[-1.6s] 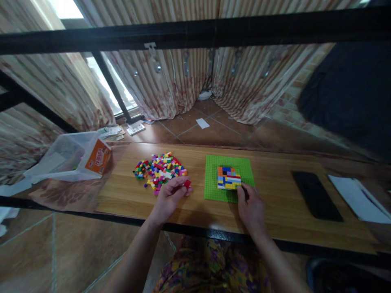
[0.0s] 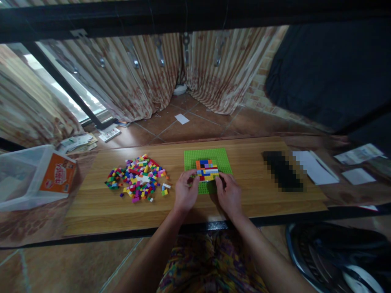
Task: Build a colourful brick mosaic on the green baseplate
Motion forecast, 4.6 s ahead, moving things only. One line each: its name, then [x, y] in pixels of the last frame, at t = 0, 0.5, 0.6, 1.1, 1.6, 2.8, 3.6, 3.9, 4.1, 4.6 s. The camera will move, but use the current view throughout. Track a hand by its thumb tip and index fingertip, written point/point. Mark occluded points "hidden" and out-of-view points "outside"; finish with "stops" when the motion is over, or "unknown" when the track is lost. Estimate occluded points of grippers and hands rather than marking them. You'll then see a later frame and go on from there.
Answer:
square red brick: [198, 177] hidden hidden hidden [200, 187] stops
left hand: [197, 177]/[198, 173] [200, 173]/[195, 168] [200, 173]/[195, 167] [200, 173]/[197, 169] [197, 186]/[199, 178] [108, 193]/[101, 186] [124, 178]/[129, 172] [127, 181]/[130, 173] [124, 184]/[128, 176] [117, 184]/[122, 177]
right hand: [218, 178]/[216, 174] [218, 177]/[216, 173] [218, 177]/[215, 173] [217, 177]/[215, 174] [206, 185]/[216, 178] [167, 187]/[163, 183] [155, 170]/[156, 170] [156, 174]/[155, 172] [158, 177]/[153, 171] [147, 187]/[148, 179]

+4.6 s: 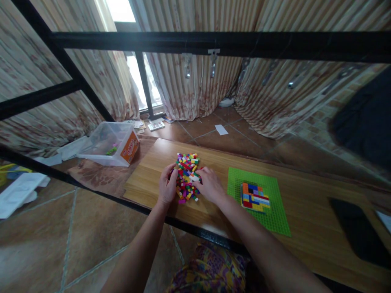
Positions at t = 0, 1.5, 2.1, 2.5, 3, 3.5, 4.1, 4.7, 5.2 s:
long white brick: [194, 178] [238, 216] [231, 211] [233, 209] [275, 206] [252, 180] [253, 182] stops
left hand: [176, 170]/[178, 165] [240, 214]/[231, 214] [232, 201]/[224, 210] [223, 193]/[219, 203] [220, 192]/[219, 192] [219, 192]/[221, 188] [242, 180]/[246, 176] [244, 181]/[248, 183] [245, 181]/[248, 183]
right hand: [194, 182]/[195, 175] [236, 215]/[231, 217] [227, 210]/[227, 214] [232, 209]/[229, 205] [271, 204]/[273, 205] [257, 180]/[254, 179] [258, 186]/[255, 185] [258, 183]/[253, 185] [258, 183]/[254, 183]

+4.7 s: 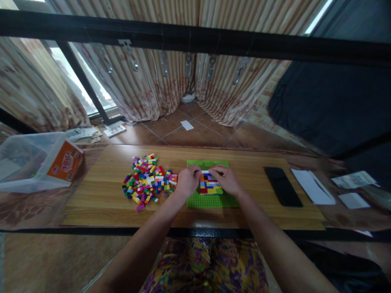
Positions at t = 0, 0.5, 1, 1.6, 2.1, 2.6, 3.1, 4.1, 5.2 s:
long red brick: hidden hidden hidden hidden hidden [154, 170] [149, 170] [168, 202] [175, 190]
left hand: [199, 172]/[203, 173] [200, 171]/[203, 173] [200, 173]/[203, 174] [188, 191]/[191, 187] [180, 205]/[186, 204] [162, 207]/[170, 205] [144, 210]/[149, 206] [167, 198]/[168, 202] unknown
right hand: [210, 171]/[208, 173] [210, 171]/[208, 172] [210, 172]/[208, 173] [212, 172]/[210, 171] [177, 178]/[175, 178] [148, 171]/[146, 171] [145, 171]/[143, 167] [166, 200]/[166, 203] [171, 192]/[174, 192]

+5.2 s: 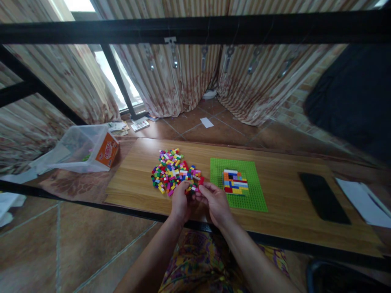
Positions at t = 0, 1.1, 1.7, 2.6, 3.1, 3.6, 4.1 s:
long red brick: [201, 184] [241, 177] [237, 175] [231, 173] stops
right hand: [198, 185]/[199, 186] [242, 178]/[245, 178] [241, 176]/[241, 171] [237, 174]/[235, 172] [236, 171]/[234, 170] [235, 171]/[234, 171] [204, 182]/[202, 182]

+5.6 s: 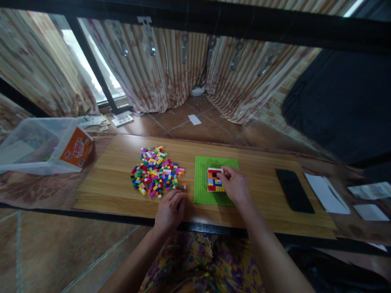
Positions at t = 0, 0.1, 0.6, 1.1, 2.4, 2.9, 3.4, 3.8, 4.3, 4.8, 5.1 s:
small green brick: hidden hidden hidden hidden [183, 198] [229, 175] [225, 171] stops
left hand: [184, 198]/[188, 199] [184, 198]/[188, 199] [184, 198]/[188, 198] [181, 204]/[187, 206] [182, 200]/[183, 206] [184, 199]/[183, 205] [184, 199]/[184, 204] [185, 199]/[184, 203] [185, 199]/[184, 203] [177, 196]/[177, 203] [173, 199]/[174, 205]
right hand: [219, 173]/[219, 169] [218, 174]/[219, 170] [217, 176]/[219, 173] [202, 182]/[199, 180] [184, 198]/[182, 199] [229, 176]/[227, 175] [229, 171]/[224, 171] [227, 170]/[223, 171] [227, 171]/[223, 170] [192, 197]/[186, 191] [174, 203]/[169, 196]

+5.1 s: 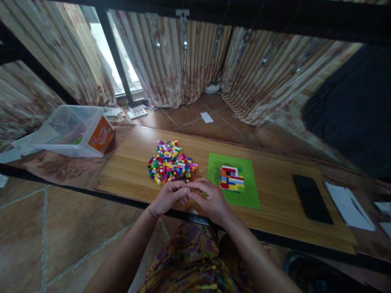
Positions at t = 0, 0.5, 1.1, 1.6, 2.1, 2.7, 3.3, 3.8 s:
tiny white brick: [188, 190] [191, 187] [204, 189] [237, 173] [227, 170] stops
tiny white brick: [190, 187] [189, 187] [199, 188] stops
left hand: [189, 190]/[188, 197] [191, 189]/[192, 193] [202, 190]/[202, 194] stops
right hand: [190, 194]/[185, 187] [193, 190]/[188, 187] [206, 191]/[202, 191] [240, 174]/[236, 174] [228, 171]/[226, 171] [226, 171]/[225, 173] [226, 171]/[225, 172] [212, 188]/[207, 183]

